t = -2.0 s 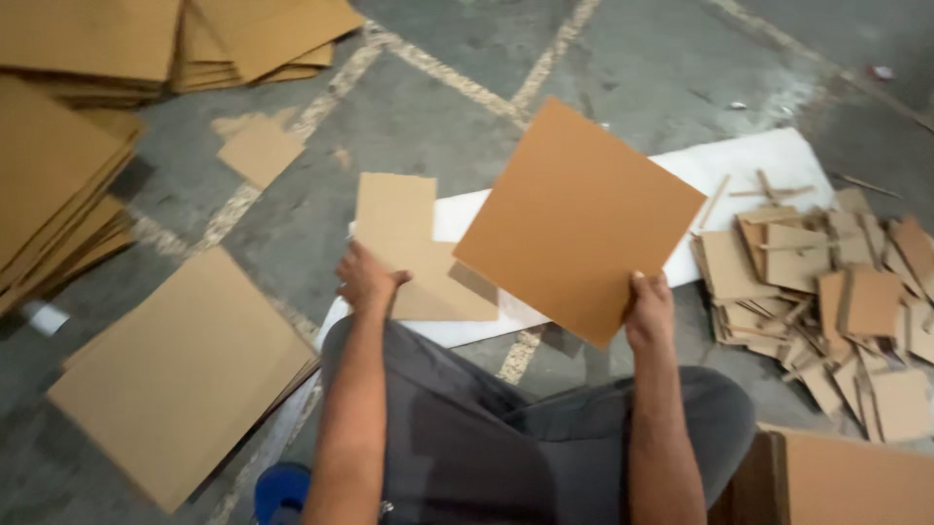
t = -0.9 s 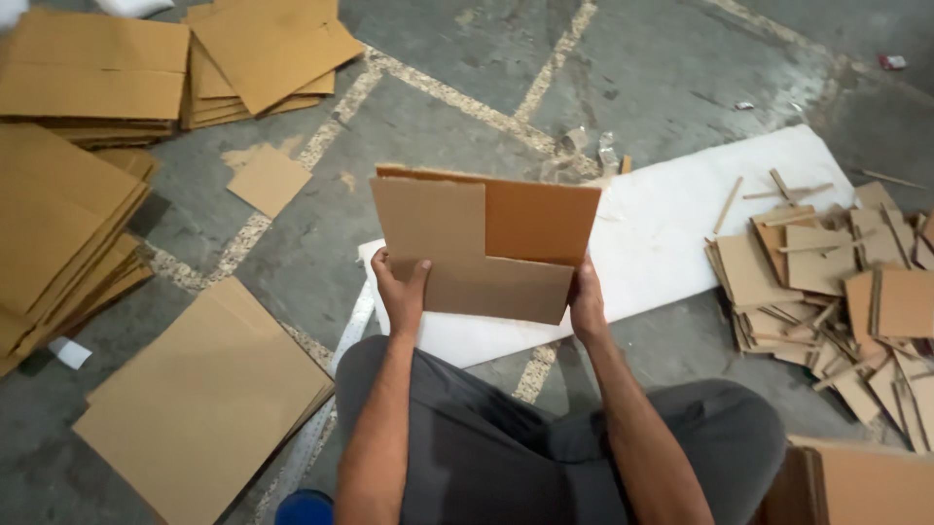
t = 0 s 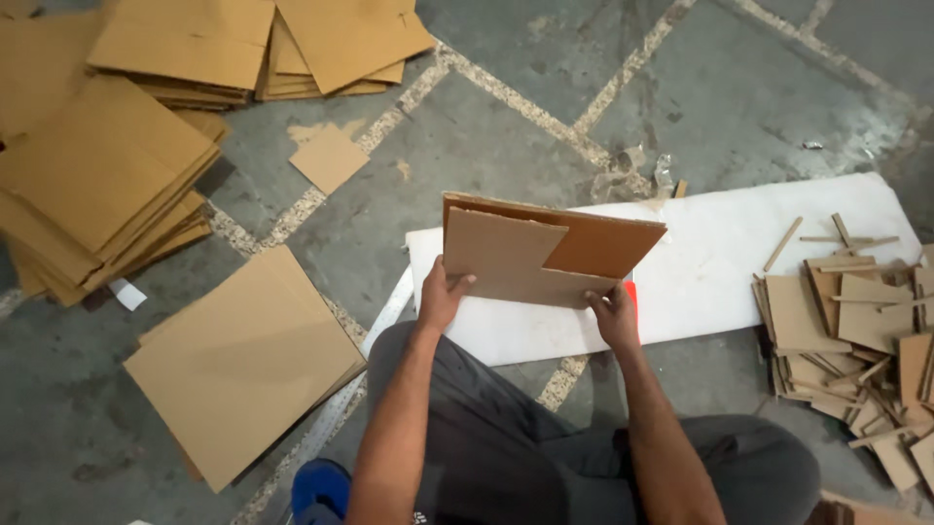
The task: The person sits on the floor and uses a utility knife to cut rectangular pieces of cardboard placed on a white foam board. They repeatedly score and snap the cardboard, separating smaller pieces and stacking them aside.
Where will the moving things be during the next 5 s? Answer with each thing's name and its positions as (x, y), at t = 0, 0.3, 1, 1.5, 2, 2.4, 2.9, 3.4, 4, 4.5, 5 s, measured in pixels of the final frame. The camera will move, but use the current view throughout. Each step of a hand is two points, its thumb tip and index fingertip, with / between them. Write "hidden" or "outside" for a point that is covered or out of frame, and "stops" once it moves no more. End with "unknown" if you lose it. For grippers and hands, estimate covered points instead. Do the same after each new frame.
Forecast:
L-shaped tan cardboard template: (514, 262) (481, 245) (500, 191) (501, 164) (507, 159) (506, 161) (508, 163) (494, 165) (494, 291) (503, 298) (501, 288)
orange-brown cardboard sheet: (587, 249) (535, 196) (447, 143) (455, 140) (457, 138) (458, 140) (462, 140) (433, 102) (473, 211) (531, 231) (537, 234)
left hand: (473, 277)/(459, 259) (458, 272)/(447, 253) (406, 200)/(354, 171) (421, 167)/(407, 149) (424, 161)/(415, 148) (424, 167)/(414, 151) (425, 168)/(415, 152) (414, 198)/(416, 184) (407, 274)/(397, 254) (455, 242)/(455, 225) (462, 232)/(468, 218)
right hand: (590, 296)/(596, 278) (591, 284)/(597, 277) (550, 201)/(552, 193) (544, 168)/(548, 157) (548, 169)/(550, 165) (548, 167)/(550, 162) (550, 175)/(548, 167) (530, 161)/(537, 158) (543, 306)/(538, 304) (538, 333)/(533, 357) (520, 336)/(512, 363)

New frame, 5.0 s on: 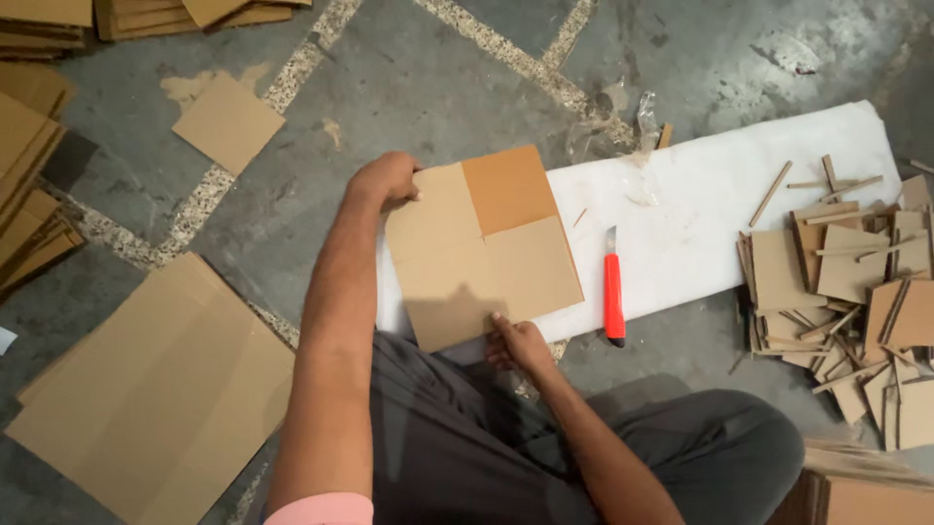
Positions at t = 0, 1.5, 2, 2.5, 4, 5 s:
L-shaped tan cardboard template: (470, 262) (476, 259) (481, 266) (477, 272) (477, 281) (489, 276)
orange-brown cardboard sheet: (506, 195) (519, 197) (517, 210) (519, 216) (518, 230) (535, 219)
red utility knife: (613, 290) (613, 290) (613, 290) (613, 290) (613, 290) (504, 220)
left hand: (418, 199)/(422, 179) (415, 165)/(413, 129) (456, 250)/(457, 201) (452, 204)/(453, 179) (486, 314)/(470, 227) (496, 302)/(480, 219)
right hand: (496, 314)/(489, 341) (484, 325)/(475, 267) (490, 336)/(480, 277) (483, 346)/(474, 287) (494, 348)/(502, 318) (513, 259)/(511, 215)

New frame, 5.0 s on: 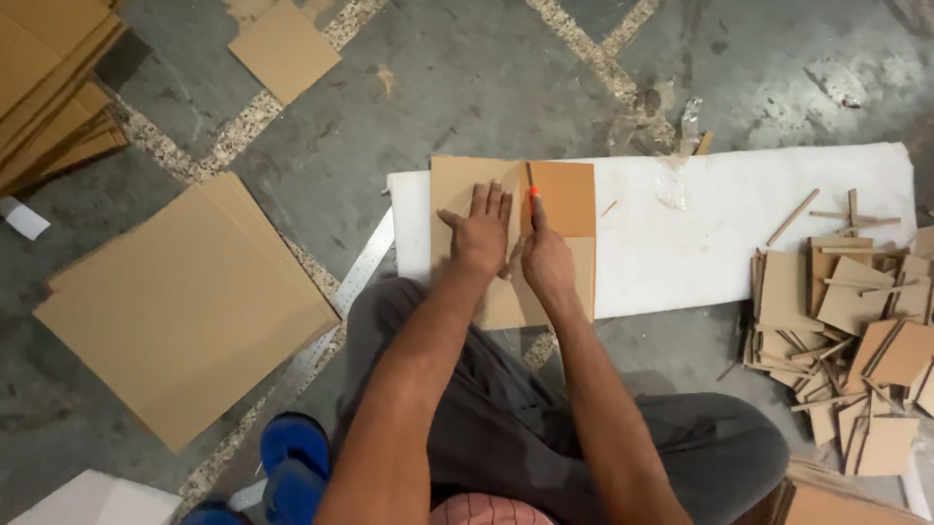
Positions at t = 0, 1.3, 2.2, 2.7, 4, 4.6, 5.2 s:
orange-brown cardboard sheet: (560, 201) (556, 197) (559, 207) (561, 202) (576, 188) (563, 198) (565, 202)
red utility knife: (534, 194) (526, 235) (548, 278) (543, 249) (535, 188) (533, 264) (545, 221)
left hand: (505, 275)/(506, 190) (502, 275)/(503, 188) (505, 284)/(508, 196) (499, 284)/(509, 201) (510, 239)/(517, 187) (506, 230)/(513, 189) (497, 284)/(512, 199)
right hand: (532, 235)/(539, 192) (535, 279)/(534, 227) (541, 313)/(557, 274) (532, 285)/(556, 251) (543, 224)/(540, 179) (547, 307)/(542, 262) (548, 261)/(556, 225)

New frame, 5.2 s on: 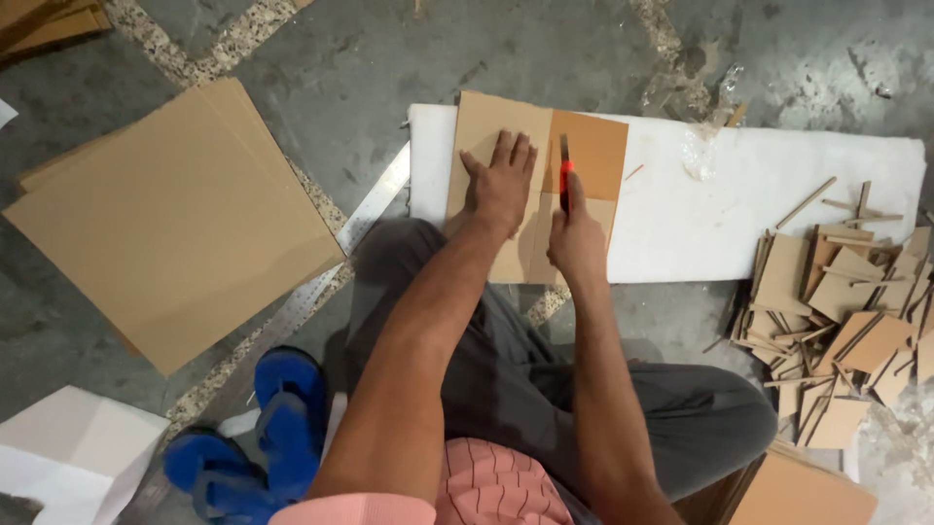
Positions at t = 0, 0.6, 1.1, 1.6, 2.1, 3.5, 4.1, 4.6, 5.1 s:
L-shaped tan cardboard template: (528, 197) (535, 190) (535, 182) (536, 180) (535, 183) (512, 214) (554, 180) (521, 176) (517, 166)
orange-brown cardboard sheet: (587, 157) (596, 150) (608, 128) (588, 142) (587, 146) (570, 167) (641, 173) (567, 239) (559, 228)
red utility knife: (565, 174) (558, 135) (561, 127) (554, 201) (550, 200) (643, 235) stops
left hand: (505, 235)/(532, 148) (521, 185)/(535, 140) (520, 184)/(536, 131) (524, 173)/(537, 127) (537, 189)/(535, 133) (493, 253)/(517, 162) (514, 194)/(511, 181) (495, 256)/(513, 189) (491, 246)/(518, 179)
right hand: (562, 215)/(575, 180) (558, 160)/(564, 118) (570, 152)/(564, 121) (562, 225)/(553, 191) (564, 218)/(550, 195) (591, 218)/(595, 208) (610, 228)/(608, 215) (510, 253)/(507, 238) (504, 255)/(505, 245)

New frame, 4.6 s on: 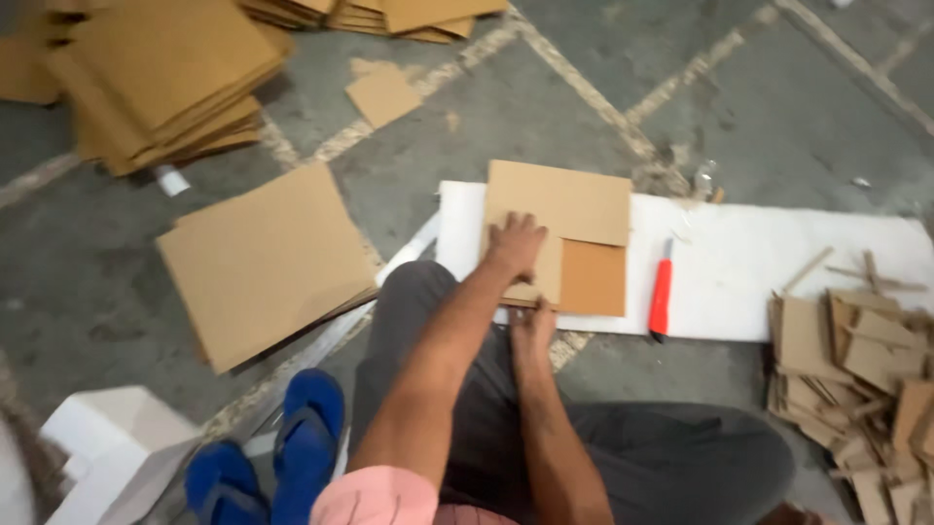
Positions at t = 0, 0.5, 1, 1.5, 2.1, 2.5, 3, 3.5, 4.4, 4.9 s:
red utility knife: (661, 292) (661, 292) (661, 292) (661, 267) (633, 279) (571, 270) (570, 267) (571, 265) (563, 323) (567, 347)
left hand: (528, 282)/(542, 230) (525, 277)/(546, 226) (528, 289)/(548, 232) (525, 283)/(549, 222) (529, 283)/(550, 224) (531, 278)/(553, 224) (533, 271)/(556, 220) (543, 246)/(555, 222) stops
right hand: (543, 293)/(541, 283) (538, 299)/(540, 293) (542, 315)/(536, 319) (634, 281)/(661, 270) (620, 285)/(633, 273) (564, 291)/(579, 258) (561, 286)/(573, 252) (565, 279)/(572, 244) (558, 345)/(567, 310) (563, 370)/(575, 330)

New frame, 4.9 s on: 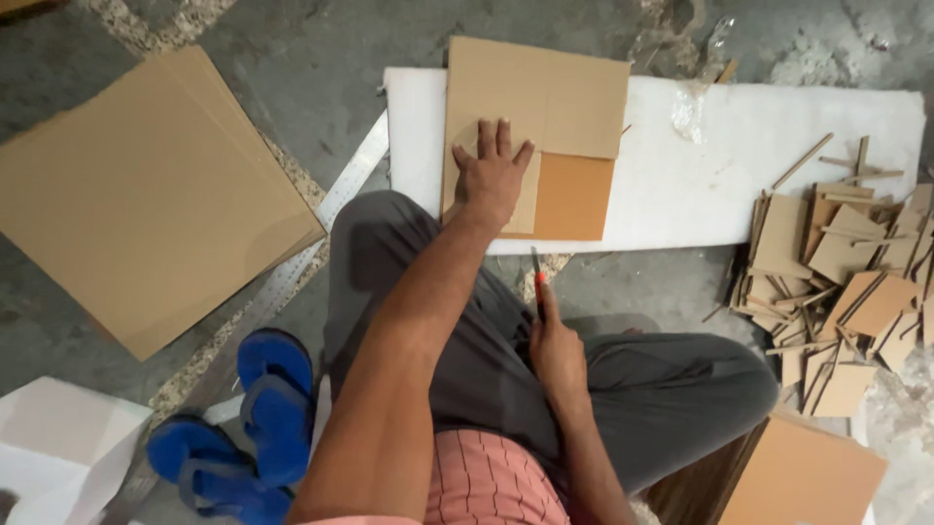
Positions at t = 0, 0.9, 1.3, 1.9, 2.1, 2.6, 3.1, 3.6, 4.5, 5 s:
orange-brown cardboard sheet: (572, 195) (578, 186) (578, 188) (574, 187) (572, 188) (578, 189) (577, 190) (576, 185) (573, 191) (513, 226)
red utility knife: (540, 283) (547, 181) (543, 189) (536, 257) (535, 273) (546, 187) (541, 179) (539, 191) (533, 244) (535, 267)
left hand: (508, 176)/(527, 138) (513, 168)/(528, 133) (510, 168)/(526, 133) (507, 169)/(525, 132) (506, 172)/(525, 132) (502, 195)/(526, 136) (509, 176)/(527, 137) (505, 175)/(524, 133) (506, 182)/(527, 131) (503, 209)/(528, 133)
right hand: (539, 322)/(552, 276) (540, 221)/(553, 180) (548, 220)/(548, 183) (536, 294)/(543, 252) (536, 310)/(543, 268) (539, 222)/(557, 180) (542, 209)/(543, 174) (544, 211)/(539, 188) (528, 288)/(540, 245) (533, 303)/(542, 261)

